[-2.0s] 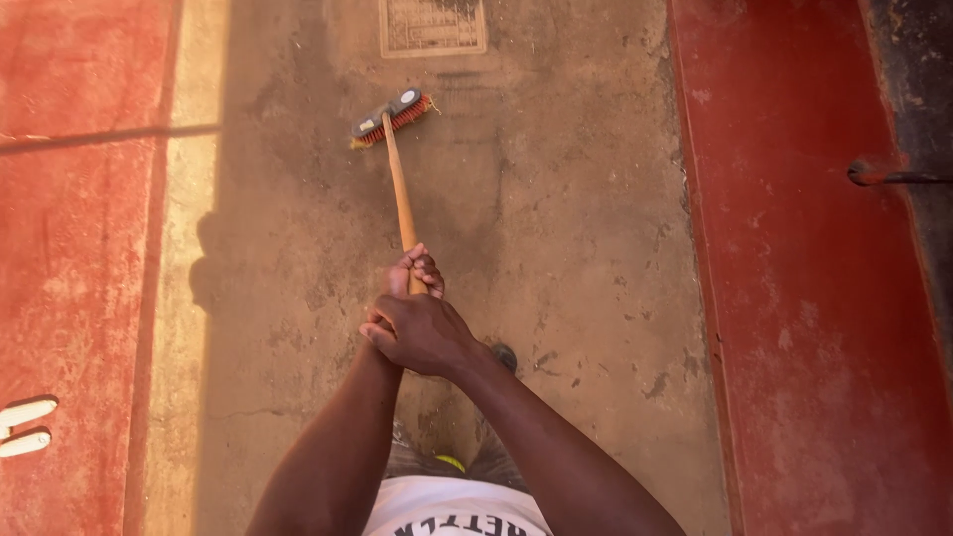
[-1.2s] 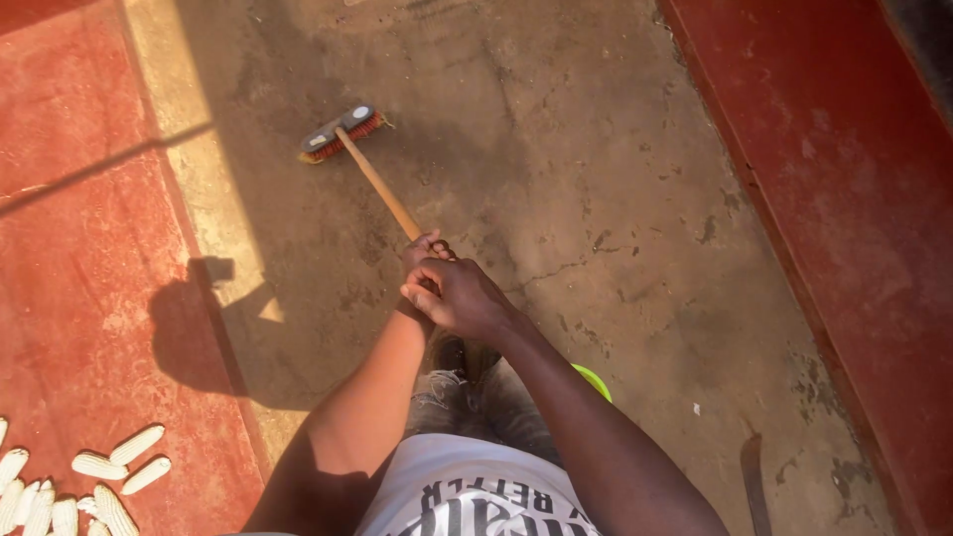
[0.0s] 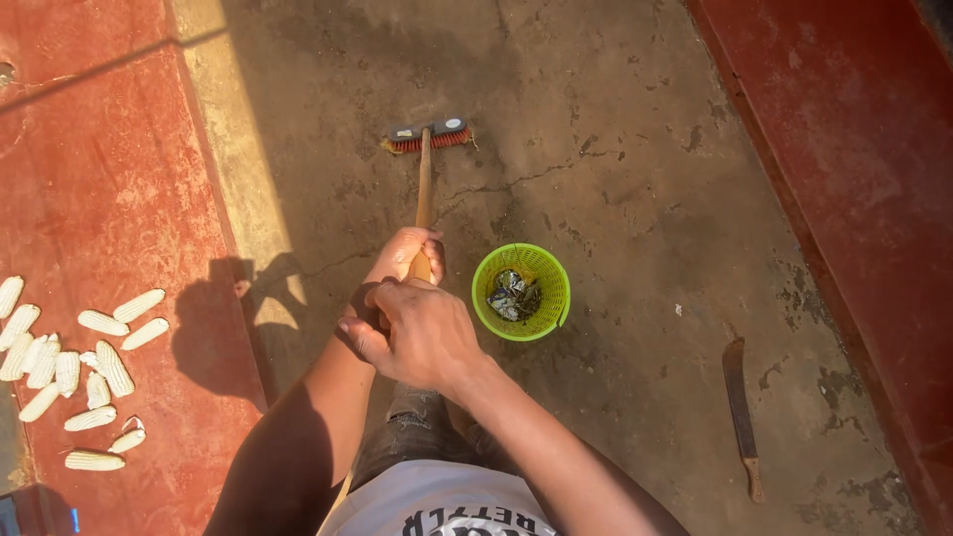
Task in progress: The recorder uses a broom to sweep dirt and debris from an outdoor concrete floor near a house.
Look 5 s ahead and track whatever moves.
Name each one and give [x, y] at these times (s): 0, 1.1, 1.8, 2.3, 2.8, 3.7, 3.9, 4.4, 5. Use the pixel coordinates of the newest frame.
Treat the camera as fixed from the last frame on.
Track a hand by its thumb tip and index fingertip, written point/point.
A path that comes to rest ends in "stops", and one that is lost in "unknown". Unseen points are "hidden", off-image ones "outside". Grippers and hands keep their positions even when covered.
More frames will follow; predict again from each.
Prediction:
wooden-handled broom with red bristles: [424, 179] [424, 219] [381, 259] [356, 307] [347, 346] [346, 262] [347, 232] [343, 209] [285, 136]
left hand: [436, 231]/[424, 241] [448, 267]/[439, 280] [390, 335]/[392, 312] [410, 392]/[391, 396] [391, 415]/[379, 423] [396, 361]/[366, 346] [372, 349]/[369, 336] [386, 337]/[353, 332] [343, 258]/[320, 266]
right hand: [347, 324]/[374, 308] [362, 363]/[399, 362] [306, 419]/[326, 421] [306, 454]/[330, 452] [262, 491]/[303, 493] [268, 397]/[306, 422] [294, 351]/[325, 372] [294, 343]/[314, 362] [234, 289]/[266, 302]

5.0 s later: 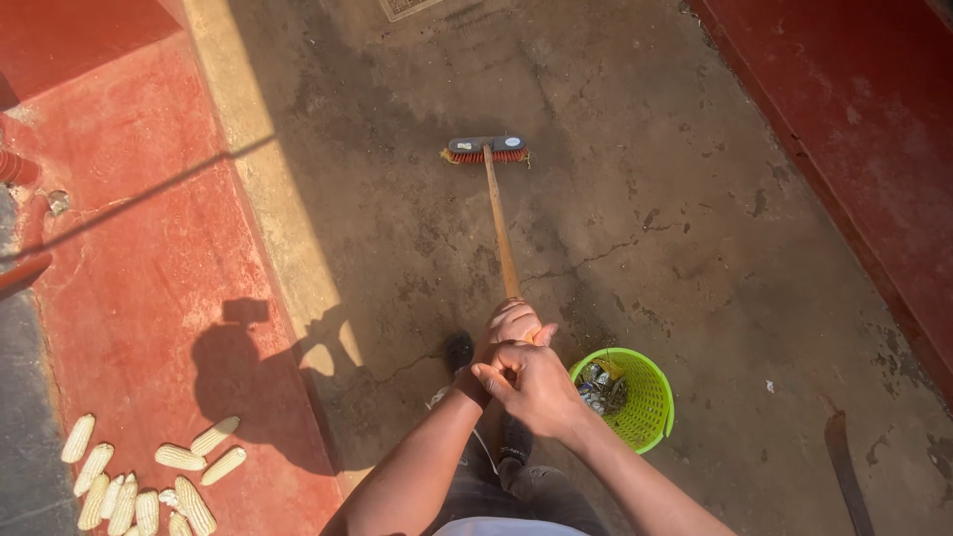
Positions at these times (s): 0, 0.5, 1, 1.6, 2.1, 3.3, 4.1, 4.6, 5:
wooden-handled broom with red bristles: [497, 213] [437, 99] [456, 67] outside outside [478, 82] [554, 181] [585, 208] [640, 220]
left hand: [552, 327]/[528, 337] [482, 194]/[461, 197] [480, 173]/[467, 168] [512, 107]/[489, 112] [512, 126]/[492, 127] [477, 162]/[460, 156] [530, 244]/[539, 258] [567, 263]/[566, 272] [623, 268]/[619, 275]
right hand: [473, 372]/[498, 382] [405, 197]/[429, 215] [411, 190]/[435, 210] [451, 125]/[467, 141] [456, 128]/[471, 152] [458, 224]/[478, 230] [570, 374]/[587, 380] [618, 396]/[628, 393] [713, 381]/[724, 380]

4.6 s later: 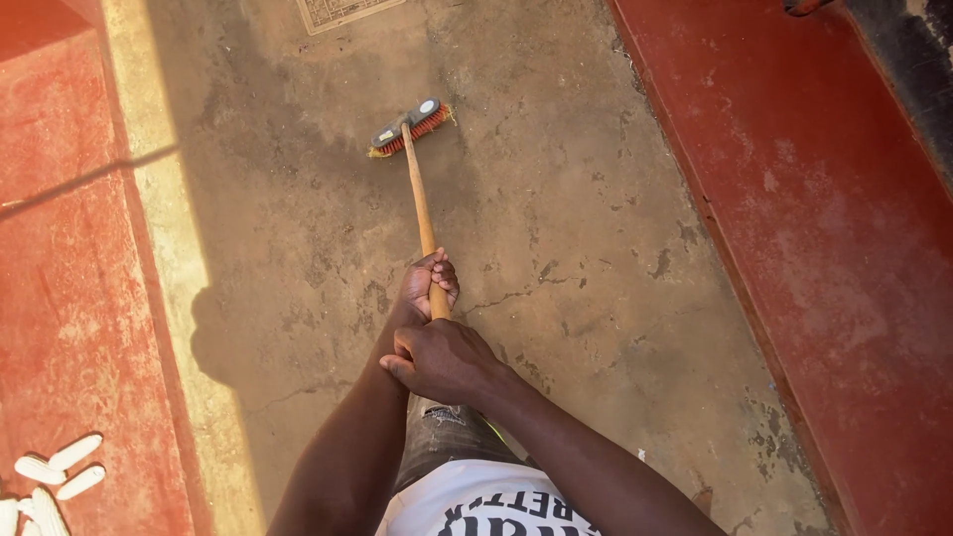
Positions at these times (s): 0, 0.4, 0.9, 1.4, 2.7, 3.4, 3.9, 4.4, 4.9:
wooden-handled broom with red bristles: [417, 186] [476, 199] [537, 191] [530, 162] [504, 92] [488, 75] [454, 127] [445, 61] outside
left hand: [441, 248]/[440, 257] [503, 255]/[498, 262] [546, 240]/[549, 245] [535, 253]/[550, 243] [583, 185]/[556, 193] [565, 165]/[536, 166] [531, 230]/[518, 222] [522, 167]/[508, 162] [487, 82]/[478, 84]
right hand: [388, 362]/[413, 363] [481, 351]/[506, 353] [556, 354]/[569, 339] [540, 268]/[556, 282] [522, 196]/[540, 210] [505, 179]/[527, 196] [475, 226]/[506, 252] [463, 161]/[488, 179] [439, 66]/[460, 83]

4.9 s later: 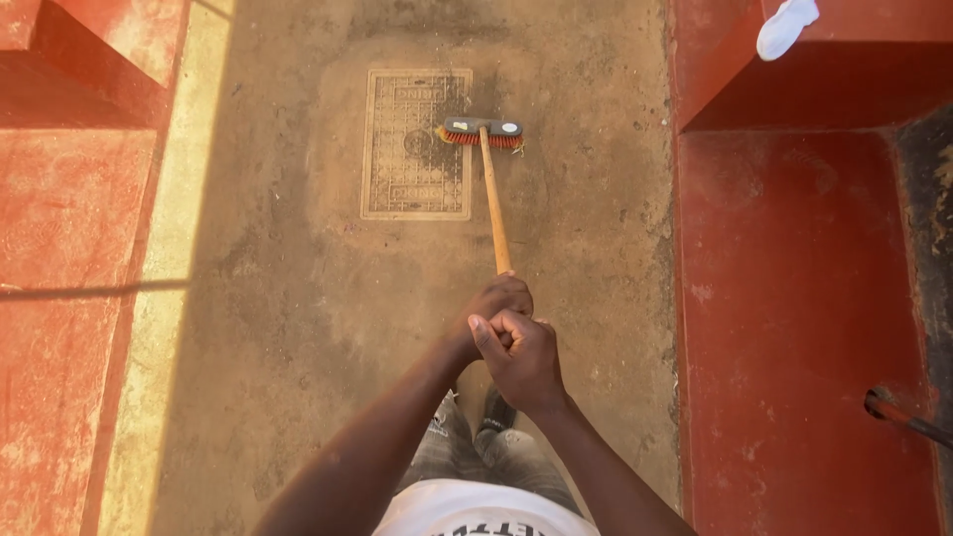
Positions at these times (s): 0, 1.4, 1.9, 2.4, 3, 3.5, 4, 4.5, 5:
wooden-handled broom with red bristles: [493, 197] [458, 114] [543, 229] [627, 353] [755, 460] [637, 365] [573, 253] [565, 116] [544, 90]
left hand: [528, 326]/[517, 317] [505, 226]/[494, 222] [565, 320]/[554, 311] [653, 462]/[620, 453] outside/[775, 529] [684, 478]/[651, 472] [613, 386]/[585, 376] [609, 243]/[580, 244] [591, 221]/[578, 216]
right hand: [474, 316]/[492, 344] [405, 225]/[428, 246] [465, 349]/[492, 350] [537, 513]/[561, 498] outside outside [552, 415]/[576, 430] [540, 254]/[568, 280] [535, 208]/[568, 236]

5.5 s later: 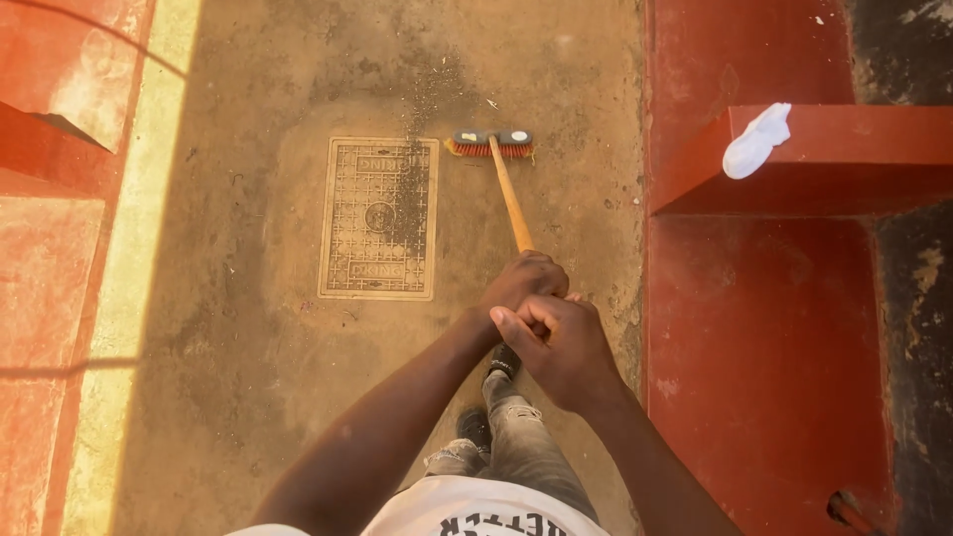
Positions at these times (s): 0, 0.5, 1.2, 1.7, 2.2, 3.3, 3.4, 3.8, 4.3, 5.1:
wooden-handled broom with red bristles: [509, 192] [501, 189] [483, 162] [460, 197] [440, 269] outside outside outside outside [428, 397]
left hand: [573, 301]/[549, 299] [548, 297]/[522, 297] [486, 249]/[471, 229] [482, 268]/[473, 274] [461, 327]/[446, 337] [412, 503]/[400, 518] [403, 509]/[401, 528] outside outside [486, 519]/[443, 500]
right hand: [495, 319]/[526, 349] [471, 312]/[497, 338] [473, 264]/[485, 296] [419, 365]/[444, 382] [418, 505]/[452, 511] outside outside outside outside outside

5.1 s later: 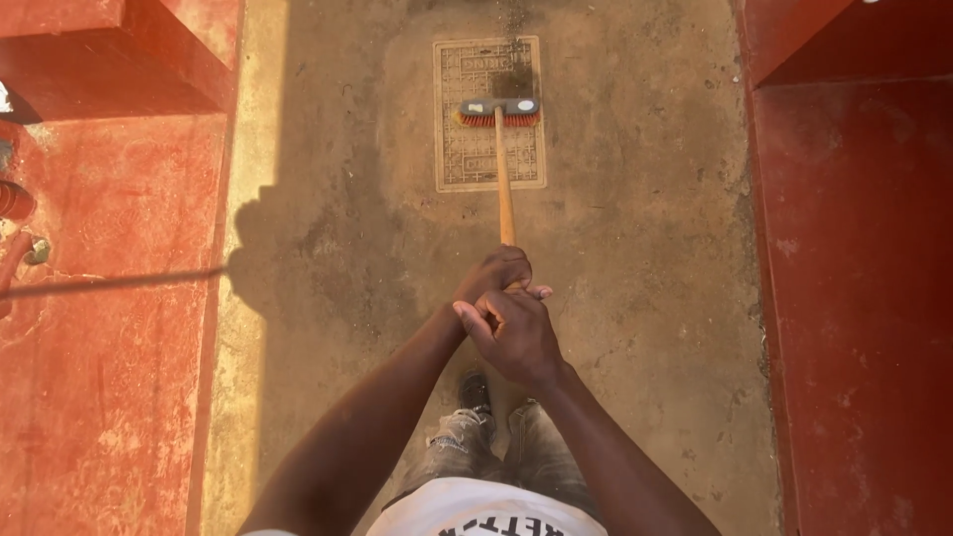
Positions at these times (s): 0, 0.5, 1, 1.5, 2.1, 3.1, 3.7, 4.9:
wooden-handled broom with red bristles: [503, 174] [494, 129] [488, 130] [489, 127] [479, 132] [482, 198] [530, 308] [433, 487]
left hand: [549, 295]/[513, 285] [522, 244]/[498, 235] [512, 246]/[513, 249] [544, 232]/[513, 233] [519, 226]/[486, 237] [505, 278]/[476, 289] [583, 382]/[555, 387] outside
right hand: [461, 307]/[484, 319] [448, 248]/[470, 266] [455, 249]/[480, 262] [451, 232]/[477, 249] [429, 227]/[451, 237] [400, 317]/[425, 326] [501, 429]/[526, 443] outside

